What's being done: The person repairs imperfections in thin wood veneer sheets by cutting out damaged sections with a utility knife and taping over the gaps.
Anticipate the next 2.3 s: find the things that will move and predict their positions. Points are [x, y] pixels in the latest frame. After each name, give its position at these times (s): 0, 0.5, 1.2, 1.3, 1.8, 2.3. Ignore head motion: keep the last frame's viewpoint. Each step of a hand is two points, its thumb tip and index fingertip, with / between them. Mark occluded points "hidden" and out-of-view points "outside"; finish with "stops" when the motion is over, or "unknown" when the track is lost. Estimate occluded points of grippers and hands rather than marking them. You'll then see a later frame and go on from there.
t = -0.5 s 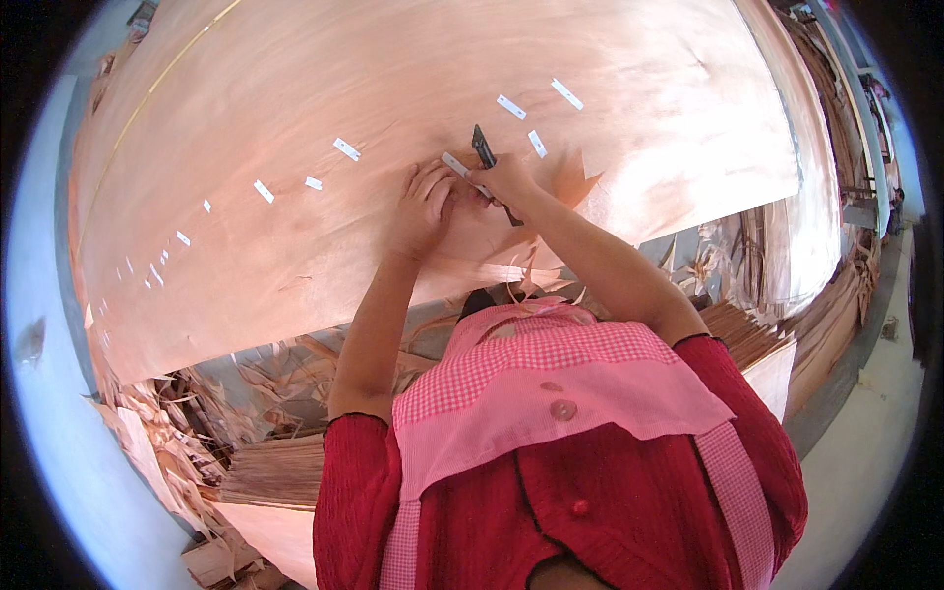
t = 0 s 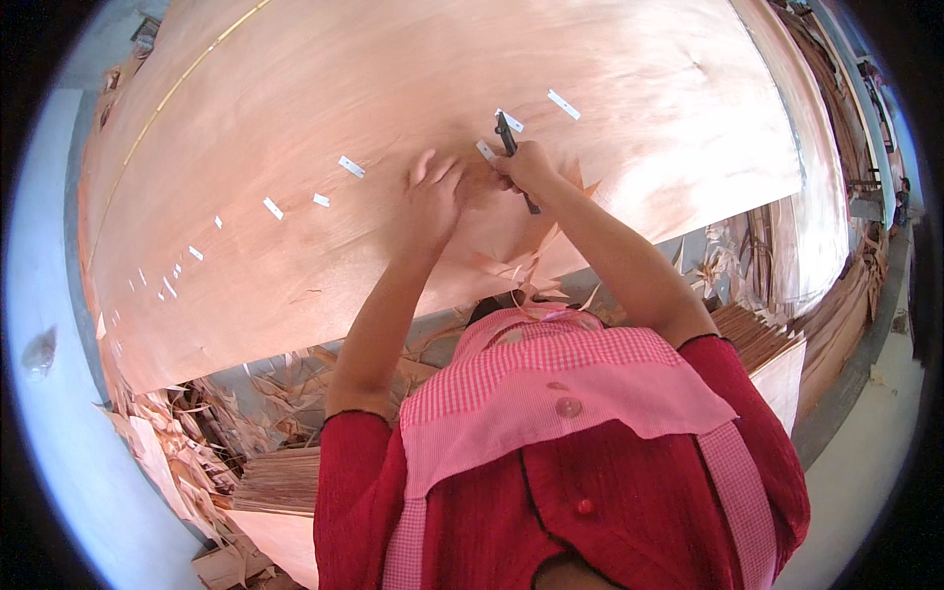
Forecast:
black utility knife: [515, 158] [513, 152] [602, 161] [620, 174] [415, 158] [172, 345]
large taped wood veneer sheet: [428, 115] [428, 115] [352, 106] [346, 125] [246, 182] [154, 289]
left hand: [472, 192]/[472, 161] [462, 182]/[471, 152] [321, 269]/[283, 269] [337, 273]/[297, 271] [312, 404]/[290, 391] [255, 460]/[243, 451]
right hand: [494, 162]/[499, 177] [497, 170]/[506, 180] [610, 173]/[617, 140] [623, 179]/[629, 152] [416, 166]/[401, 147] [176, 345]/[164, 340]

